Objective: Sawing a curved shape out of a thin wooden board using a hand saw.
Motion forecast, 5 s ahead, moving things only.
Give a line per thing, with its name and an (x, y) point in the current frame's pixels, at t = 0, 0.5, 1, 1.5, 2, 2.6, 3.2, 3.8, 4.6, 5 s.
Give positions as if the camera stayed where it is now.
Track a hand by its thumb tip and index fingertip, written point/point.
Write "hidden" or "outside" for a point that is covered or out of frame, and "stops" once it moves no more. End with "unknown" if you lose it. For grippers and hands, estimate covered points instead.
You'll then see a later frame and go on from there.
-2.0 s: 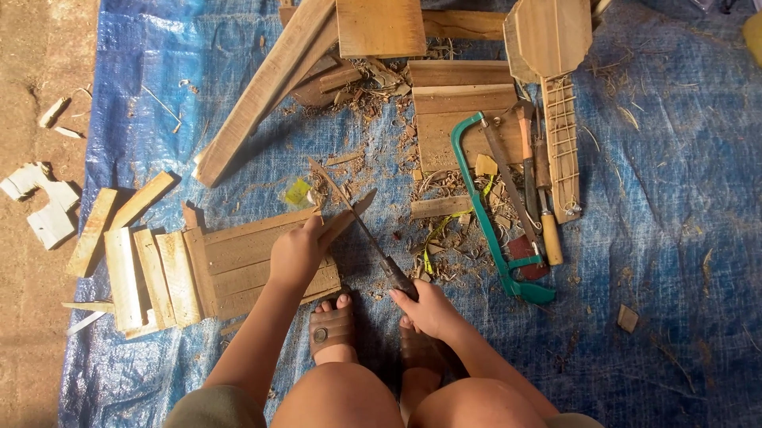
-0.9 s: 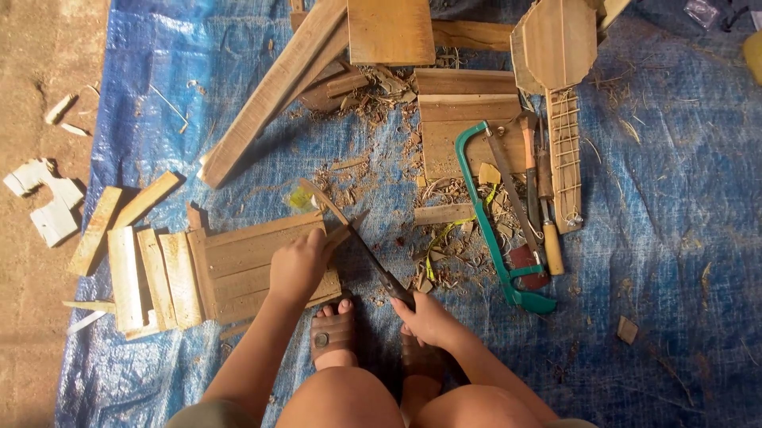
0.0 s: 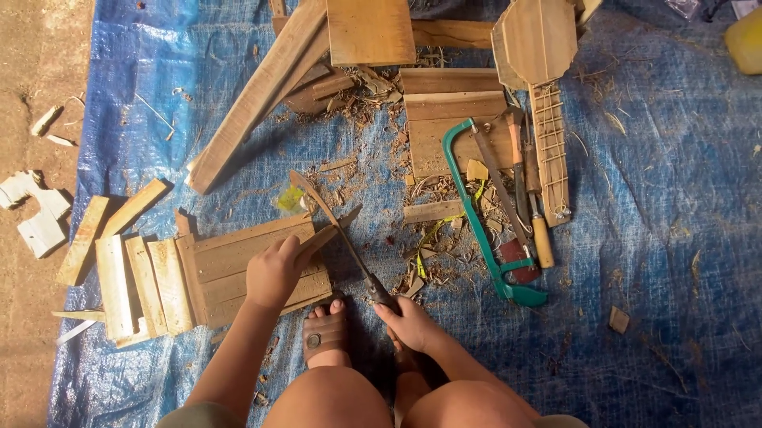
long hooked machete with dark handle: (358, 259) (353, 250) (375, 209) (356, 256) (392, 202) (365, 241) (361, 260) (396, 199) (353, 262) (352, 245)
thin octagonal wooden cutout with short neck: (317, 241) (309, 240) (307, 238) (315, 245) (319, 242) (314, 241) (314, 244) (316, 239) (305, 249) (306, 253)
left hand: (308, 246)/(291, 253) (304, 245)/(281, 254) (303, 245)/(287, 244) (309, 251)/(295, 258) (314, 252)/(298, 258) (309, 248)/(291, 257) (314, 248)/(295, 258) (314, 241)/(292, 250) (301, 256)/(277, 271) (300, 257)/(280, 269)
right hand: (376, 309)/(384, 319) (379, 299)/(392, 307) (392, 267)/(401, 268) (384, 300)/(394, 313) (403, 268)/(413, 269) (390, 293)/(398, 298) (384, 301)/(395, 316) (408, 262)/(411, 272) (379, 302)/(388, 315) (378, 299)/(388, 306)

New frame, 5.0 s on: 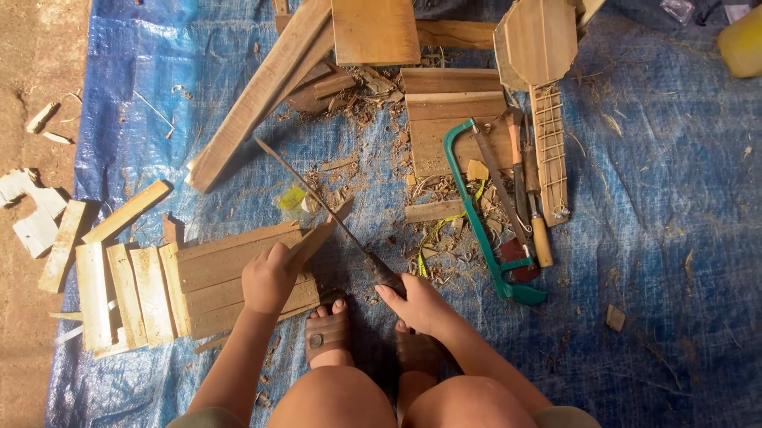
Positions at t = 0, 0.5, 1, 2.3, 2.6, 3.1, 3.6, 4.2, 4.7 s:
long hooked machete with dark handle: (354, 239) (350, 246) (346, 257) (355, 256) (356, 240) (352, 259) (345, 253) (355, 228) (342, 260)
thin octagonal wooden cutout with short neck: (307, 247) (301, 243) (292, 250) (312, 241) (312, 240) (313, 242) (305, 241) (304, 240) (299, 250)
left hand: (302, 251)/(282, 263) (291, 254)/(272, 266) (280, 259)/(271, 262) (299, 254)/(291, 257) (299, 252)/(290, 256) (299, 250)/(293, 258) (294, 255)/(282, 263) stops
right hand: (380, 292)/(389, 299) (377, 292)/(390, 298) (378, 297)/(393, 299) (379, 301)/(392, 307) (381, 292)/(390, 296) (375, 299)/(388, 311) (374, 295)/(387, 304) (382, 280)/(386, 289) (373, 305)/(383, 317)

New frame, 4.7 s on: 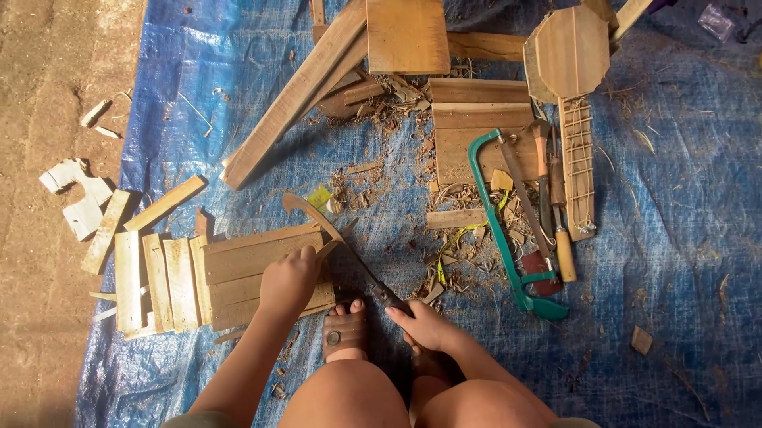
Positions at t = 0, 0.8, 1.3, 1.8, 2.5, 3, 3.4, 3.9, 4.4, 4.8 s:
thin octagonal wooden cutout with short neck: (323, 253) (326, 254) (321, 255) (321, 258) (317, 257) (314, 263) (311, 264) (311, 266) (295, 270) (310, 272)
left hand: (315, 257)/(304, 263) (322, 262)/(307, 266) (316, 264)/(300, 265) (312, 263)/(301, 267) (312, 263)/(298, 268) (310, 270)/(294, 276) (309, 267)/(294, 272) (308, 264)/(290, 276) (262, 254)/(258, 255) (277, 251)/(247, 227)
right hand: (391, 313)/(400, 326) (392, 302)/(403, 316) (391, 302)/(394, 317) (387, 304)/(395, 327) (384, 313)/(397, 326) (385, 309)/(397, 319) (385, 311)/(393, 330) (380, 320)/(388, 323) (387, 310)/(391, 310) (395, 312)/(396, 310)

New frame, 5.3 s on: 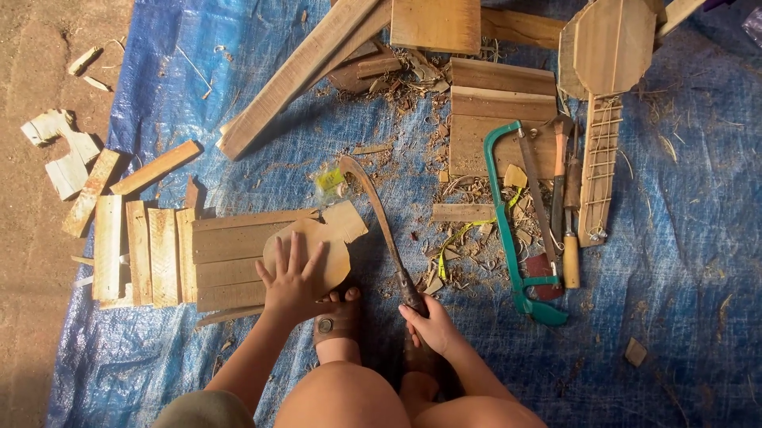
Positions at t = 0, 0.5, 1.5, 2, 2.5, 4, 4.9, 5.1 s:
long hooked machete with dark handle: (394, 253) (396, 254) (368, 265) (364, 261) (363, 264) (359, 252) (359, 257) (358, 259)
thin octagonal wooden cutout with short neck: (310, 256) (311, 253) (298, 233) (293, 231) (296, 230) (303, 239) (299, 241) (296, 242)
left hand: (336, 313)/(324, 244) (331, 299)/(322, 245) (301, 241)/(293, 225) (286, 240)/(274, 237) (290, 235)/(270, 246) (305, 248)/(288, 248) (295, 251)/(279, 258) (290, 252)/(278, 261)
right hand: (403, 308)/(405, 310) (404, 309)/(405, 308) (392, 319)/(399, 325) (392, 315)/(398, 321) (388, 334)/(394, 322) (380, 310)/(391, 304) (388, 299)/(392, 311) (385, 301)/(391, 309)

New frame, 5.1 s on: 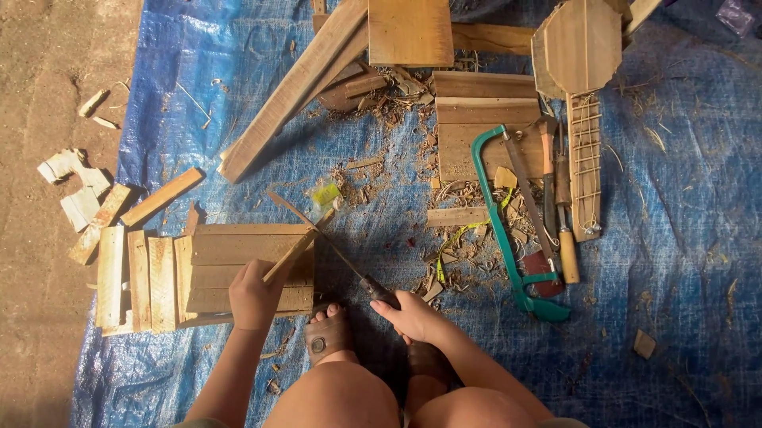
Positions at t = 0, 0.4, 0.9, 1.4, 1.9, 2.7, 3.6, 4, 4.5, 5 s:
long hooked machete with dark handle: (351, 265) (347, 265) (353, 267) (398, 254) (416, 254) (417, 248) (409, 259) (419, 250) (395, 255) (400, 258)
thin octagonal wooden cutout with short neck: (292, 253) (283, 261) (287, 264) (337, 238) (356, 233) (357, 229) (355, 249) (340, 229) (340, 241) (346, 234)
brown slatted wooden platform: (251, 269) (251, 269) (254, 269) (333, 225) (347, 217) (353, 239) (359, 237) stops
left hand: (286, 263)/(274, 272) (248, 268)/(247, 251) (201, 293)/(199, 317) (302, 260)/(294, 281) (322, 251)/(291, 213) (324, 247)/(318, 208) (357, 264)/(321, 222) (339, 235)/(326, 205) (332, 238)/(320, 235) (338, 237)/(337, 225)
right hand: (378, 303)/(386, 312) (375, 305)/(386, 315) (376, 309)/(390, 319) (417, 299)/(420, 310) (431, 296)/(437, 313) (434, 292)/(436, 306) (419, 303)/(425, 320) (429, 296)/(429, 306) (407, 306)/(412, 320) (411, 307)/(416, 319)

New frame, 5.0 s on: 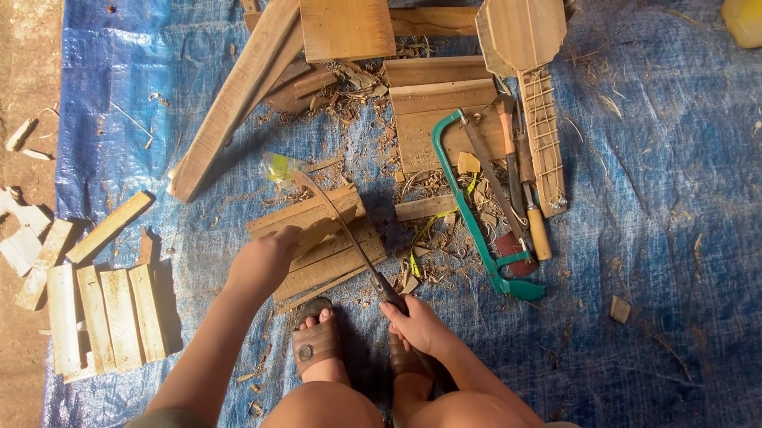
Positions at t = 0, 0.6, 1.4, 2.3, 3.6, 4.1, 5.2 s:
long hooked machete with dark handle: (364, 258) (368, 255) (364, 248) (364, 242) (365, 238) (403, 200) (365, 249)
thin octagonal wooden cutout with short neck: (305, 241) (316, 235) (319, 234) (321, 224) (311, 220) stops
left hand: (296, 246)/(294, 234) (309, 243)/(300, 242) (311, 244)/(303, 245) (316, 236)/(301, 236) (302, 233)/(291, 228) (307, 231)/(295, 229) (312, 235)/(295, 234)
right hand: (381, 307)/(388, 317) (384, 304)/(390, 316) (383, 291)/(389, 308) (381, 288)/(397, 302) (378, 288)/(387, 286) (419, 261)/(406, 267) (388, 318)/(389, 310)

